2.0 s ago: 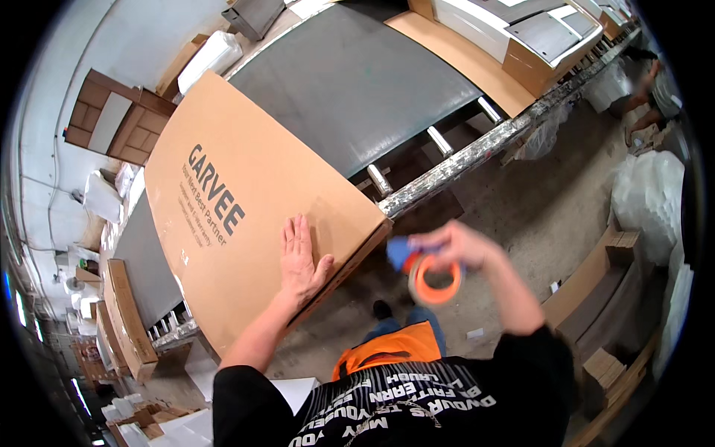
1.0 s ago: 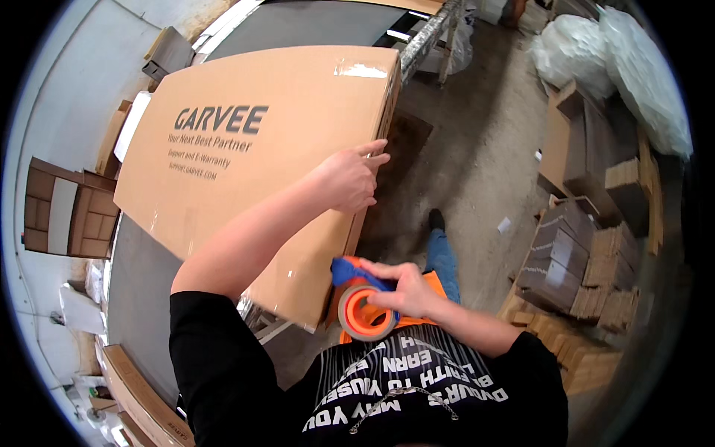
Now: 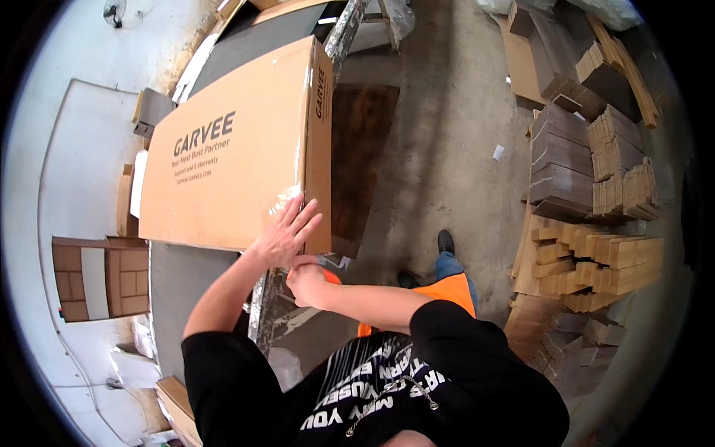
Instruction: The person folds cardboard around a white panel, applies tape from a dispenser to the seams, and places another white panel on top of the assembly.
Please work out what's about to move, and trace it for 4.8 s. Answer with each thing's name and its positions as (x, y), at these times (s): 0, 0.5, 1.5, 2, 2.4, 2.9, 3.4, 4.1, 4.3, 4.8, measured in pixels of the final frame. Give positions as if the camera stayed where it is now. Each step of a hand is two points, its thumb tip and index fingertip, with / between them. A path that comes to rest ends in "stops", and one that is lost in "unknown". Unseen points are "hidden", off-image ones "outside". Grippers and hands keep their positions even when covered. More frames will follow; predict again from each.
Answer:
GARVEE cardboard box: (235, 151) (235, 156) (238, 162) (236, 161) (238, 159) (233, 156) (239, 132) (233, 124) (229, 125) (218, 146)
blue and orange tape dispenser: (327, 277) (338, 247) (344, 295) (355, 296) (470, 148) (390, 99) (359, 79) (322, 81) (359, 85) (366, 75)
left hand: (316, 263)/(319, 215) (315, 272)/(298, 211) (290, 257)/(300, 225) (327, 269)/(330, 242) (328, 172)/(329, 150) (323, 92)/(288, 73) (329, 81)/(289, 76) (329, 85)/(294, 78) (328, 86)/(299, 81) (323, 82)/(294, 81)
right hand: (307, 297)/(303, 278) (348, 247)/(343, 220) (348, 295)/(339, 273) (368, 302)/(347, 289) (473, 164)/(470, 142) (389, 100)/(380, 91) (355, 74)/(340, 84) (329, 80)/(313, 90) (360, 88)/(343, 100) (373, 76)/(340, 98)

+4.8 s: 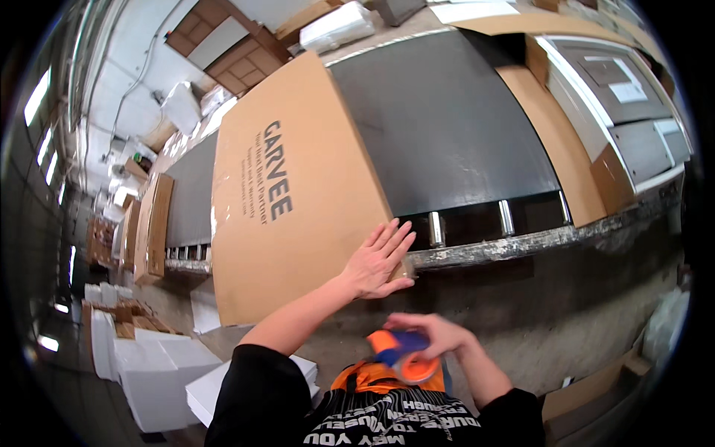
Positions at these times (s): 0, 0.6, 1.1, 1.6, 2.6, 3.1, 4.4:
GARVEE cardboard box: (293, 184) (272, 194) (271, 186) (280, 191) (272, 172) (264, 180) (276, 188)
blue and orange tape dispenser: (404, 355) (310, 174) (238, 147) stops
left hand: (411, 282)/(410, 233) (265, 305)/(241, 311) (254, 296)/(241, 324) (249, 292)/(230, 313) (212, 242)/(207, 254) (216, 236)/(204, 242) (236, 262)/(229, 245)
right hand: (414, 356)/(388, 316) (310, 158)/(320, 158) (292, 182)/(308, 141) (367, 233)/(378, 204) (374, 162)/(402, 148) (354, 198)/(363, 199) (354, 141)/(380, 142)

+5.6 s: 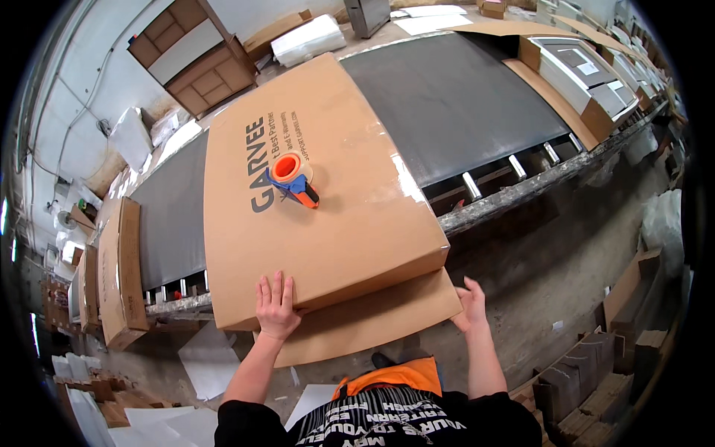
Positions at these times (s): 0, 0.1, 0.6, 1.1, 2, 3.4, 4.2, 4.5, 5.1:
GARVEE cardboard box: (313, 190) (314, 190) (299, 185) (292, 180) (293, 188) (279, 195) (273, 210) stops
blue and orange tape dispenser: (292, 179) (292, 179) (292, 179) (303, 207) (336, 215) (193, 302) (283, 348) (412, 313) (298, 326)
left hand: (305, 309)/(288, 279) (308, 308)/(289, 275) (362, 290)/(367, 254) (366, 284)/(371, 246) (355, 284)/(363, 246) (257, 316)/(247, 283) (246, 320)/(234, 292) (232, 325)/(220, 298) (305, 318)/(318, 297)
right hand: (469, 273)/(440, 282) (466, 247)/(435, 257) (326, 205)/(327, 181) (348, 187)/(350, 181) (364, 198)/(371, 183) (259, 295)/(265, 272) (308, 344)/(310, 329) (440, 296)/(452, 271) (314, 329)/(335, 311)

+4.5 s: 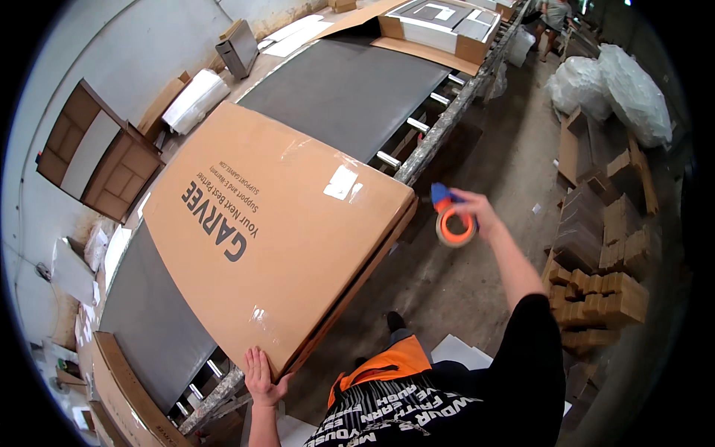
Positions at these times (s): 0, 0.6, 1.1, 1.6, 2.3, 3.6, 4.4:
GARVEE cardboard box: (268, 229) (284, 207) (272, 223) (259, 246) (249, 263) (256, 269) (268, 232)
blue and orange tape dispenser: (452, 217) (378, 295) (362, 301) (281, 410) (300, 394) (260, 387) (459, 372)
left hand: (289, 373)/(261, 353) (369, 294)/(369, 266) (382, 250)/(380, 247) (301, 354)/(304, 344) (274, 366)/(295, 353) (263, 374)/(282, 362) (365, 260)/(386, 237)
right hand: (454, 207)/(446, 190) (383, 299)/(385, 276) (366, 310)/(375, 283) (283, 411)/(291, 388) (305, 388)/(308, 366) (253, 390)/(261, 372) (455, 376)/(470, 359)

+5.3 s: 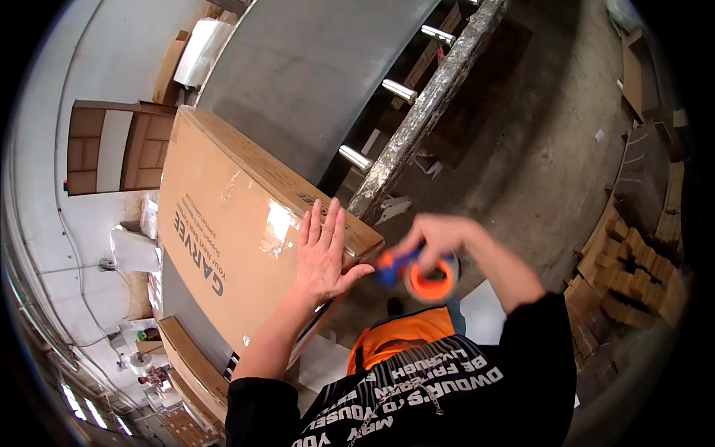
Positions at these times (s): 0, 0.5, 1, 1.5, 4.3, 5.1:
blue and orange tape dispenser: (420, 273) (422, 262) (407, 271) (443, 290) hidden hidden
left hand: (371, 268)/(336, 211) (368, 263)/(341, 216) (363, 267)/(351, 243) (349, 262)/(338, 244) (498, 143)/(520, 114) (508, 205)/(526, 182)
right hand: (412, 273)/(384, 260) (418, 265)/(396, 245) (410, 272)/(390, 258) (442, 291)/(428, 268) (510, 389)/(519, 407) (495, 386)/(507, 398)

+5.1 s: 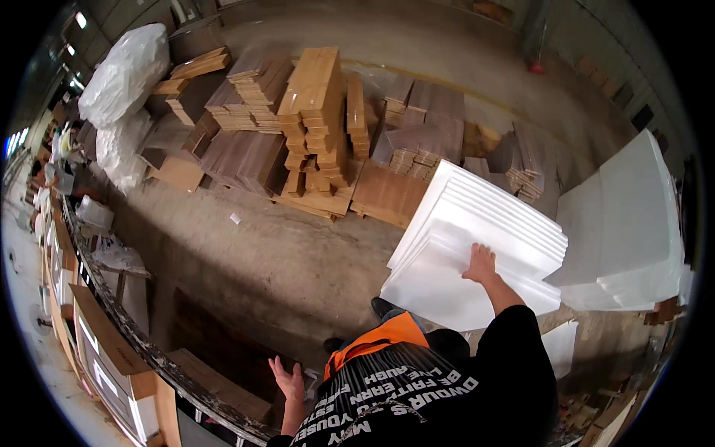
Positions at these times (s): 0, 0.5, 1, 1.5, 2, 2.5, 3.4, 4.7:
white foam panel: (469, 285) (364, 331) (75, 257) (73, 226) (72, 232) (43, 211) (106, 385) (117, 392)
white foam sheets: (480, 245) (285, 269) (125, 293) (64, 295) (38, 294) (52, 363) (89, 351) outside
left hand: (296, 366)/(274, 357) (301, 333)/(261, 290) (143, 361)/(117, 334) (65, 337)/(76, 317) (75, 321)/(81, 317) unknown
right hand: (464, 277)/(474, 248) (494, 357)/(472, 238) (453, 48)/(465, 24) (206, 123)/(210, 100) (136, 144)/(142, 133) (58, 125)/(59, 113) (84, 332)/(86, 343) (94, 329)/(100, 344)

